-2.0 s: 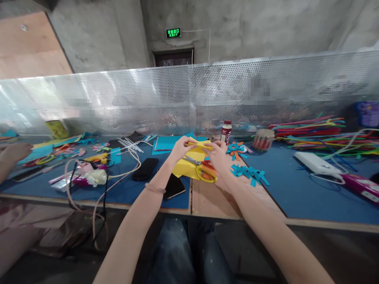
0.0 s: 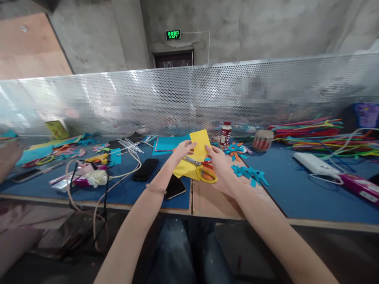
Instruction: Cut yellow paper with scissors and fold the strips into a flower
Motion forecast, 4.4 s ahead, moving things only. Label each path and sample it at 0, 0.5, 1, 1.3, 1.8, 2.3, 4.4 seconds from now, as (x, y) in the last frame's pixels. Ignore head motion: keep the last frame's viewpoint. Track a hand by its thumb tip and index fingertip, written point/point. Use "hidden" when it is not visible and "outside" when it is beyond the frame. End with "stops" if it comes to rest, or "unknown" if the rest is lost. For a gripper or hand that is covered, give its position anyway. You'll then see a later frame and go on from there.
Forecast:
yellow paper sheet: (200, 144) (199, 146) (198, 149) (198, 148) (196, 146) (190, 136) (185, 125)
scissors with yellow and red handles: (202, 168) (202, 168) (202, 168) (202, 168) (202, 168) (201, 168) (200, 154)
left hand: (197, 142)/(198, 141) (201, 148)/(192, 152) (194, 145)/(192, 142) (192, 147)/(191, 146) (189, 144)/(188, 143) (180, 140)/(181, 139) (174, 130)/(173, 129)
right hand: (207, 146)/(203, 148) (199, 154)/(203, 143) (209, 152)/(209, 147) (210, 153)/(212, 146) (209, 150)/(209, 151) (202, 172)/(209, 170) (195, 156)/(199, 159)

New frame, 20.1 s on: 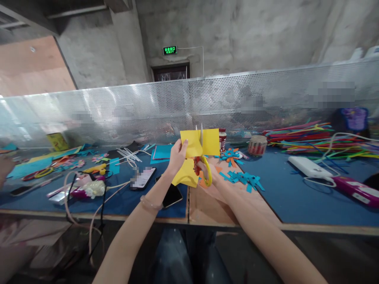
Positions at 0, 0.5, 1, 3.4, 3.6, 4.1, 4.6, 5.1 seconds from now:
yellow paper sheet: (192, 143) (193, 143) (192, 142) (189, 144) (183, 145) (181, 151) (192, 160) (192, 164)
scissors with yellow and red handles: hidden hidden (201, 160) (203, 158) (203, 160) (198, 174) (202, 180) (202, 180)
small yellow paper piece: hidden hidden hidden (212, 144) (224, 150) (220, 168) stops
left hand: (187, 141)/(189, 145) (188, 142)/(188, 148) (185, 141)/(188, 143) (184, 143)/(187, 143) (179, 144)/(182, 144) (178, 150)/(180, 148) (189, 159)/(192, 156) (187, 157)/(193, 156)

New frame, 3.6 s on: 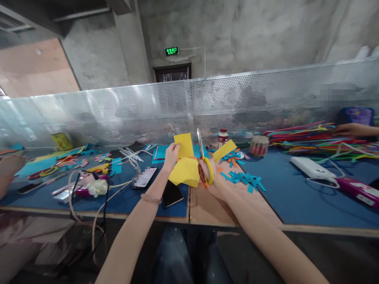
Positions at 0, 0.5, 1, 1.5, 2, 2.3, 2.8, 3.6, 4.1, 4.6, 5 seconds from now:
yellow paper sheet: (184, 145) (182, 151) (193, 160) (193, 164) (194, 165) (194, 164) (193, 164) (193, 163) (194, 158) (194, 158) (198, 167)
scissors with yellow and red handles: (204, 160) (198, 173) (202, 180) stops
small yellow paper piece: (224, 150) (221, 168) stops
left hand: (180, 144)/(183, 144) (179, 150)/(182, 148) (190, 159)/(193, 156) (188, 156)/(194, 156) (192, 161)/(193, 156) (192, 161)/(193, 156) (192, 161)/(194, 156) (192, 163)/(193, 156) (193, 160)/(193, 160) (193, 160)/(193, 161) (197, 166)/(195, 167)
right hand: (197, 160)/(196, 166) (200, 169)/(204, 170) (202, 156)/(202, 161) (197, 160)/(196, 161) (197, 160)/(197, 160) (197, 161)/(197, 160) (197, 162)/(197, 160) (196, 165)/(197, 165) (197, 159)/(198, 160) (197, 159)/(197, 160) (198, 157)/(199, 163)

